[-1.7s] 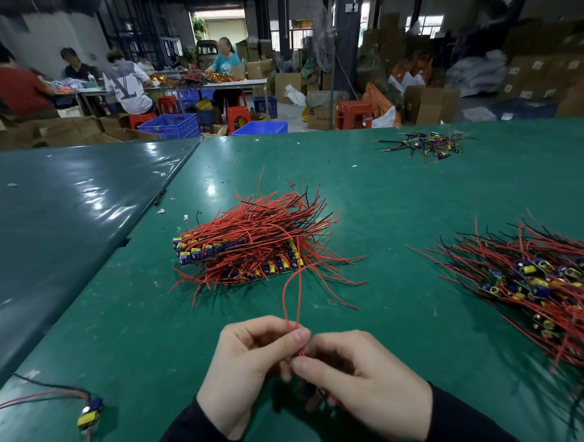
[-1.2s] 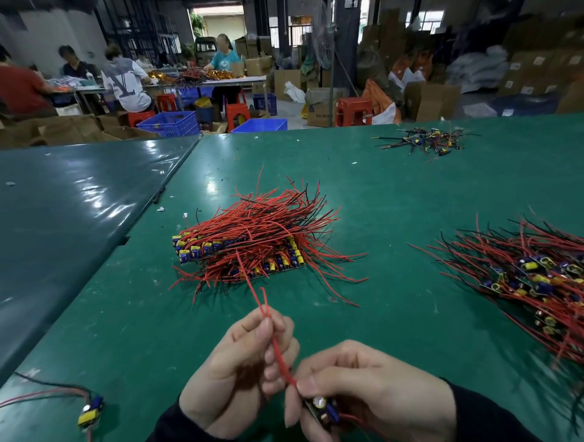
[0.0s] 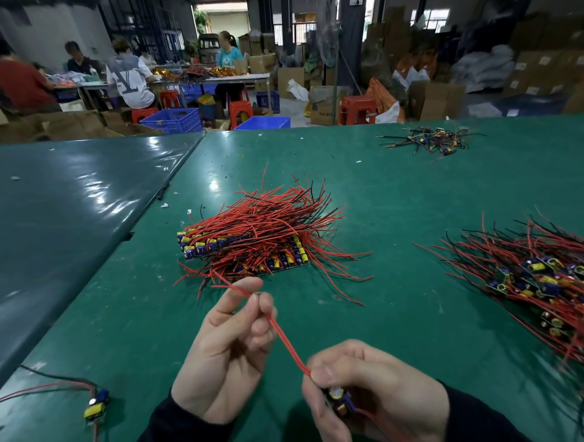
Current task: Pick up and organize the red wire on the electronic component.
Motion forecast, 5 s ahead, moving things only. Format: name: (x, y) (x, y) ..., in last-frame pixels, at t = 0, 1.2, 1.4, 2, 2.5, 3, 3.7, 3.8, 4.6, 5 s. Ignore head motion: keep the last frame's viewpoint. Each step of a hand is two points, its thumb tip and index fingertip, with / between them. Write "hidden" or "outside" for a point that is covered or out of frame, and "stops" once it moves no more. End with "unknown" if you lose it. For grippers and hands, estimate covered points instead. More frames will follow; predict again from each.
small circuit board with red and black wires: (339, 400) (324, 391) (321, 394) (322, 394) (315, 412) (325, 395) (330, 403) (331, 398) (329, 368) (317, 386)
left hand: (264, 334)/(261, 290) (283, 319)/(291, 302) (277, 306)/(291, 298) (264, 305)/(280, 298) (267, 293)/(281, 312) (250, 292)/(271, 288) (249, 292)/(263, 283) (248, 291)/(262, 282) (238, 289)/(251, 279) (245, 296)/(253, 291)
right hand: (303, 367)/(310, 401) (306, 362)/(306, 392) (301, 366)/(302, 395) (297, 368)/(300, 399) (297, 388)/(292, 416) (296, 368)/(298, 401) (299, 371)/(308, 409) (298, 371)/(305, 406) (300, 349)/(311, 378) (290, 372)/(289, 382)

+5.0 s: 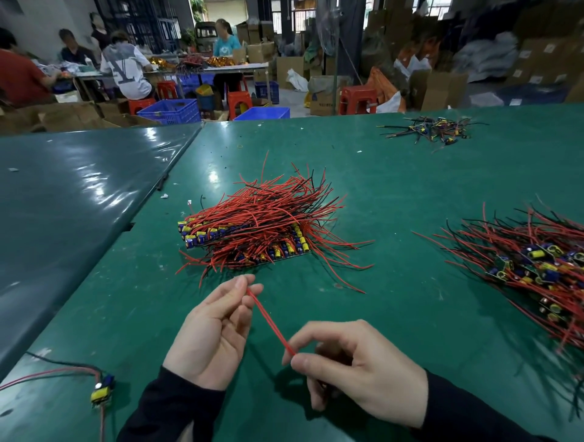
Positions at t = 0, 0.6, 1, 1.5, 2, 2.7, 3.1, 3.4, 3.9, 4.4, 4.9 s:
small circuit board with red and black wires: (318, 369) (318, 367) (323, 363) (324, 360) (318, 372) (348, 302) (332, 312) (338, 303) stops
left hand: (246, 283)/(254, 278) (238, 276)/(248, 272) (249, 287)/(256, 281) (231, 276)/(238, 272) (229, 269)/(233, 268) (326, 319)/(345, 317) (351, 329)/(364, 344) (327, 320)/(343, 333) (328, 319)/(329, 337) (318, 316)/(322, 346) (325, 320)/(327, 340)
right hand: (292, 355)/(290, 365) (288, 372)/(297, 382) (290, 359)/(292, 375) (293, 356)/(302, 374) (296, 346)/(294, 378) (334, 299)/(330, 293) (328, 298)/(323, 297) (333, 290)/(330, 290) (321, 314)/(323, 295) (318, 314)/(323, 298) (320, 321)/(322, 303)

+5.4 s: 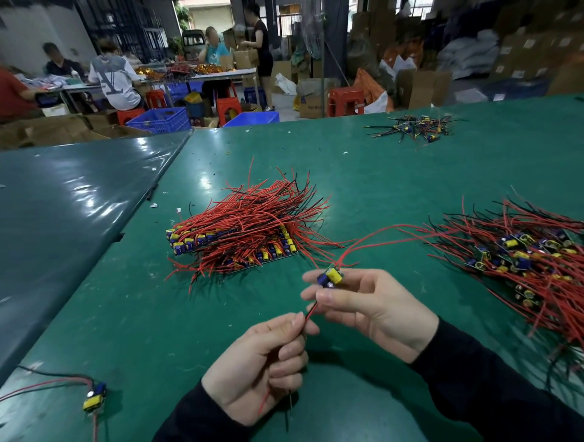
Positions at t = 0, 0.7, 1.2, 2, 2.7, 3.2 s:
small circuit board with red and black wires: (330, 277) (324, 279) (331, 270) (337, 266) (342, 262) (346, 260)
left hand: (320, 323)/(318, 336) (324, 344)/(328, 355) (336, 351)/(343, 358) (345, 354)/(340, 367) (352, 361)/(333, 377) (357, 369)/(326, 383)
right hand: (321, 304)/(303, 289) (316, 304)/(308, 309) (323, 293)/(313, 302) (323, 282)/(322, 295) (328, 278)/(326, 290) (332, 274)/(328, 283)

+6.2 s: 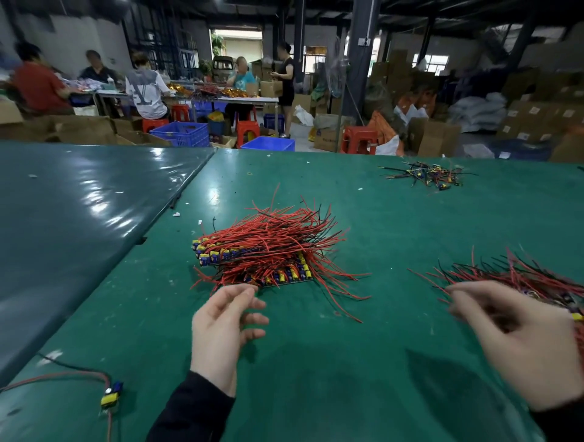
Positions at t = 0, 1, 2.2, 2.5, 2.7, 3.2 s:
panel of circuit boards with red wires: (255, 243) (271, 218) (324, 376) stops

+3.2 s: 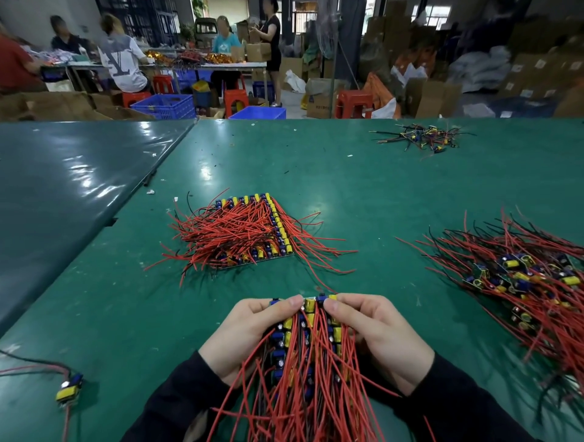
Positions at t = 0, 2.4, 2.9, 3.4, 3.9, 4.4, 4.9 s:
panel of circuit boards with red wires: (300, 357) hidden (291, 349) (282, 338) (286, 343) (299, 336) (301, 338)

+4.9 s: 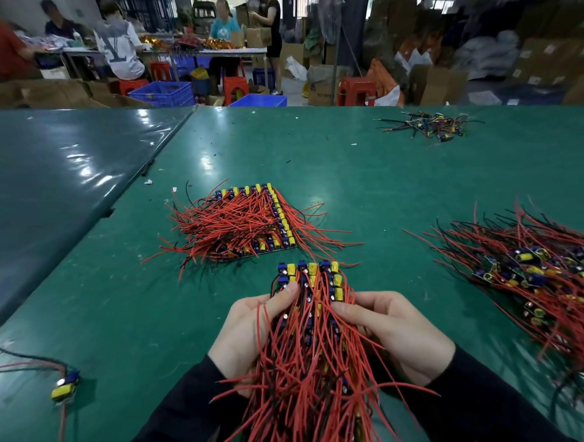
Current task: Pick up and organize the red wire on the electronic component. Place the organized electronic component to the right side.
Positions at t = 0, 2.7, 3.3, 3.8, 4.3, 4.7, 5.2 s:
panel of circuit boards with red wires: (304, 331) hidden hidden hidden (251, 201) stops
narrow strip of circuit boards with red wires: hidden (377, 317) hidden hidden (401, 304) (354, 352) (314, 305)
right hand: (332, 312)/(316, 314) (378, 256)/(368, 276) unknown

